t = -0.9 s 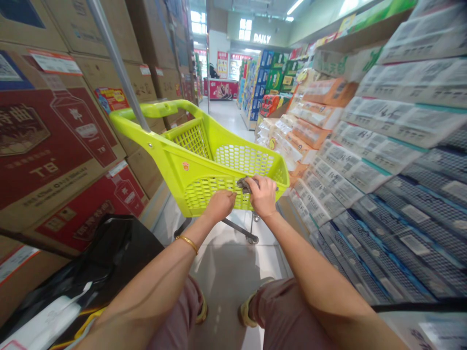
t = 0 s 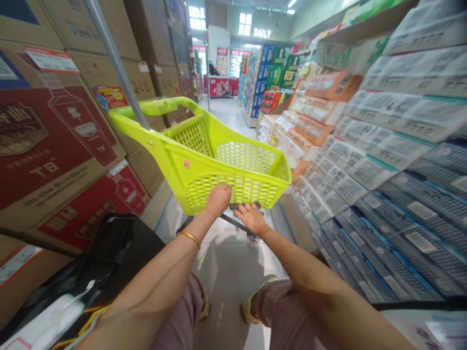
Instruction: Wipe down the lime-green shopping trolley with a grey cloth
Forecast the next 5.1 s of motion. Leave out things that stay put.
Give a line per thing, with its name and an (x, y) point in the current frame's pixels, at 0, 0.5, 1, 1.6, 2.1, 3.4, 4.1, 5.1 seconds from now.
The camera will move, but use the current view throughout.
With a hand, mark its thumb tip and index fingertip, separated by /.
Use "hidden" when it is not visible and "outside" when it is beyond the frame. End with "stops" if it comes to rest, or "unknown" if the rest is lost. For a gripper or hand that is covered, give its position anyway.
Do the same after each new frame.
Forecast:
grey cloth: (242, 206) (245, 179) (241, 201) (242, 186) (240, 191) (235, 202) (235, 184) (234, 189)
right hand: (237, 213)/(234, 211) (244, 183)/(238, 177) (238, 208)/(234, 205) (239, 194)/(234, 189) (237, 194)/(233, 190) (229, 210)/(227, 207) (234, 189)/(229, 184) (232, 195)/(227, 190)

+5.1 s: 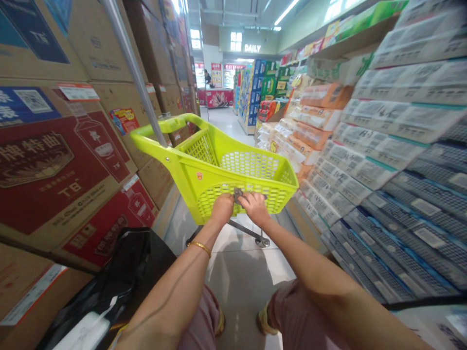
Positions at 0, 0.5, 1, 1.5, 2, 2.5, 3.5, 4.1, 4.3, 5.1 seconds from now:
grey cloth: (244, 196) (243, 200) (246, 187) (238, 182) (234, 196) (237, 201) (238, 195) (238, 203) (236, 210) (228, 187)
left hand: (230, 201)/(232, 203) (232, 201)/(233, 201) (228, 204)/(230, 203) (225, 203)/(226, 204) (223, 203)/(225, 204) (225, 202)/(225, 204) (225, 201)/(225, 204) (224, 202)/(225, 205) (225, 203)/(225, 205) (220, 200)/(219, 203)
right hand: (242, 203)/(237, 198) (240, 204)/(236, 201) (248, 190)/(241, 183) (241, 185)/(234, 178) (233, 202)/(227, 199) (236, 203)/(230, 199) (235, 196)/(230, 192) (235, 211)/(230, 208) (234, 217)/(230, 215) (228, 193)/(223, 188)

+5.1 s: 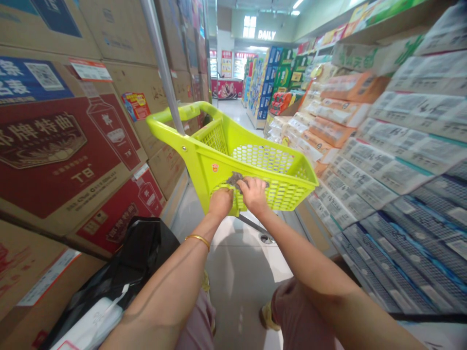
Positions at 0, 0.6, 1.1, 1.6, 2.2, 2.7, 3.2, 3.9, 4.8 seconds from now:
grey cloth: (242, 181) (242, 199) (243, 179) (243, 205) (244, 178) (242, 205) (237, 172) (239, 206) (237, 190)
left hand: (232, 194)/(231, 197) (232, 195)/(231, 197) (232, 195)/(230, 198) (231, 195)/(231, 198) (232, 195)/(231, 198) (231, 197)/(232, 197) (222, 199)/(223, 202) stops
right hand: (242, 188)/(236, 182) (240, 201)/(235, 197) (244, 186)/(238, 180) (239, 213)/(236, 211) (247, 183)/(240, 176) (240, 209)/(236, 206) (243, 176)/(235, 167) (235, 212)/(233, 211) (237, 197)/(232, 192)

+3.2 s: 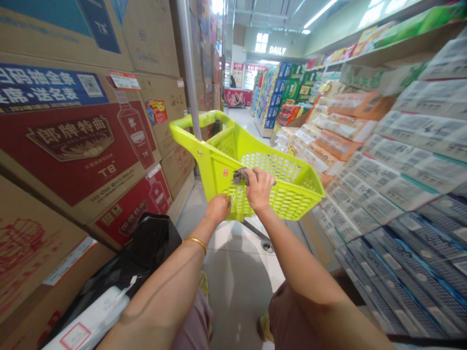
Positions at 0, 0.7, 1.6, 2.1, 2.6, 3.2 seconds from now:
grey cloth: (246, 177) (244, 211) (244, 194) (243, 203) (243, 183) (243, 204)
right hand: (251, 181)/(244, 172) (240, 216)/(238, 215) (244, 201)/(239, 196) (238, 208)/(235, 207) (247, 188)/(240, 182) (239, 208)/(236, 204)

